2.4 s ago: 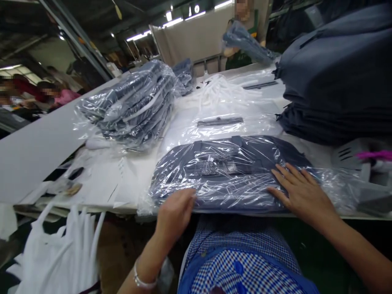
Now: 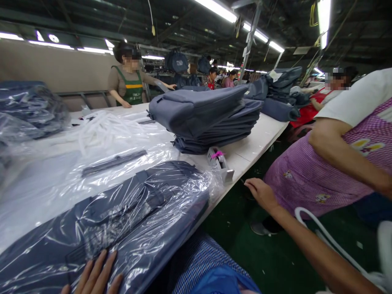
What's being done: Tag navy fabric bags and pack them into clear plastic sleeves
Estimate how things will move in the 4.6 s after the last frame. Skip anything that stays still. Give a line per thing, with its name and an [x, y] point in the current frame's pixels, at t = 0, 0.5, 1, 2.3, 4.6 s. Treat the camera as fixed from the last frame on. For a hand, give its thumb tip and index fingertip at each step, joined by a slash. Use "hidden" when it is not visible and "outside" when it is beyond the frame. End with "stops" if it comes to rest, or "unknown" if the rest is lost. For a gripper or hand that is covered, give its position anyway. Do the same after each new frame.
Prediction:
navy bag in clear plastic sleeve: hidden [106, 239] [107, 238] [108, 237] [137, 226]
piece of clear tape: [244, 183] [208, 184] [184, 181] [186, 182] hidden
right hand: [245, 183]/[244, 183] [209, 191]/[213, 188] [187, 184]/[189, 179] [189, 183]/[189, 176] [175, 229]/[173, 227]

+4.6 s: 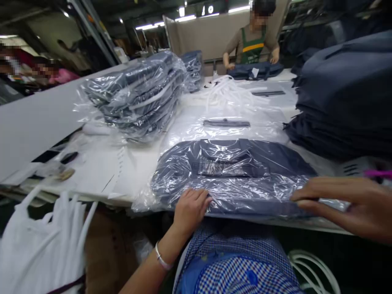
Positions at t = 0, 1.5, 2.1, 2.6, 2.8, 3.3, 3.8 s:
navy bag in clear plastic sleeve: [232, 177] [229, 179] [230, 179] [228, 180] [228, 176] [241, 101] [192, 188]
left hand: [210, 200]/[210, 194] [210, 208]/[211, 193] [228, 216]/[232, 194] [216, 206]/[237, 187] [215, 199]/[232, 181] [219, 107]/[213, 108] [190, 135]/[189, 137]
right hand: [285, 209]/[279, 205] [188, 164]/[195, 160] [255, 221]/[245, 218] [257, 235]/[251, 210] [255, 222]/[250, 205] [260, 123]/[256, 100] unknown

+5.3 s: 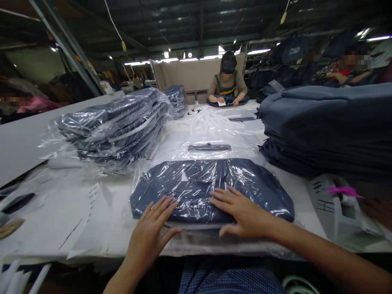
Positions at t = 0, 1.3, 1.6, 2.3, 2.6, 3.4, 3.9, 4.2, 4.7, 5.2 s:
sheet of barcode labels: [93, 216] [93, 216] [105, 209] [113, 208] [116, 210] [117, 211] [114, 207] stops
small barcode sticker: hidden hidden hidden hidden hidden hidden hidden hidden [100, 240] [71, 233]
left hand: [180, 226]/[181, 205] [118, 235]/[121, 223] [100, 241]/[97, 225] [106, 233]/[105, 219] [109, 235]/[108, 223] [106, 233]/[106, 226] [111, 234]/[113, 229] [113, 232]/[114, 229] [109, 230]/[111, 228] [68, 237]/[74, 242]
right hand: [220, 225]/[208, 196] [97, 220]/[121, 197] [114, 224]/[124, 196] [110, 220]/[115, 215] [110, 226]/[123, 201] unknown

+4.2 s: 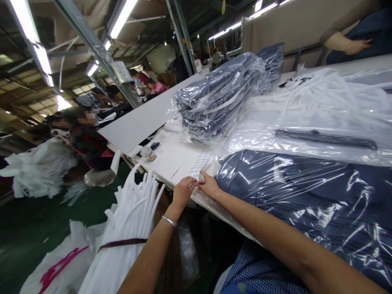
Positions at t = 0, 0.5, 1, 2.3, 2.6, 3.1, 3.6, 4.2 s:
small barcode sticker: hidden [190, 185] [178, 173] [334, 184] [334, 159] [325, 193] [321, 194] [319, 195]
left hand: [198, 184]/[198, 182] [196, 181]/[196, 181] [177, 174]/[178, 178] [328, 179]/[322, 165] [332, 160]/[326, 145] [316, 191]/[315, 172] [313, 191]/[318, 173] [310, 192]/[318, 174]

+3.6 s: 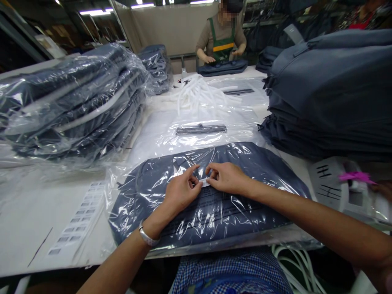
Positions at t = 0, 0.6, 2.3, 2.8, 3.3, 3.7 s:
navy bag in clear plastic sleeve: [208, 198] [208, 198] [146, 123] outside [12, 61] [6, 61]
right hand: [211, 180]/[206, 174] [210, 180]/[204, 173] outside outside [194, 140]/[186, 133] [258, 167]/[247, 158]

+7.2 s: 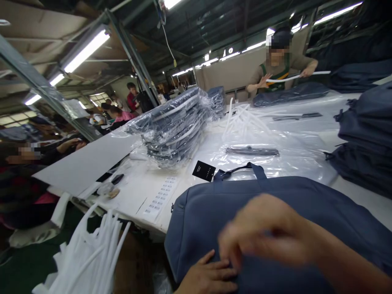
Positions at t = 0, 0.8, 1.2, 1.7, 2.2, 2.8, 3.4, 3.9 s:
navy fabric bag with handles: [269, 229] [267, 239] [263, 238] [268, 242] [271, 242] [267, 239] [270, 240] [267, 237]
black hang tag: [204, 171] [215, 172] [214, 178] [234, 191] [234, 186] [230, 194] [230, 195] [234, 197]
left hand: outside [208, 180]/[214, 172] [210, 177]/[207, 177] [218, 187]/[217, 198] [213, 193]/[215, 177] [213, 174]/[211, 174] [234, 166]/[234, 162] [254, 226]/[260, 213]
right hand: [228, 221]/[213, 210] [234, 177]/[229, 177] [234, 174]/[230, 174] [227, 182]/[225, 173] [228, 178]/[224, 175] [224, 188]/[221, 181] [225, 188]/[221, 181] [227, 186]/[228, 188]

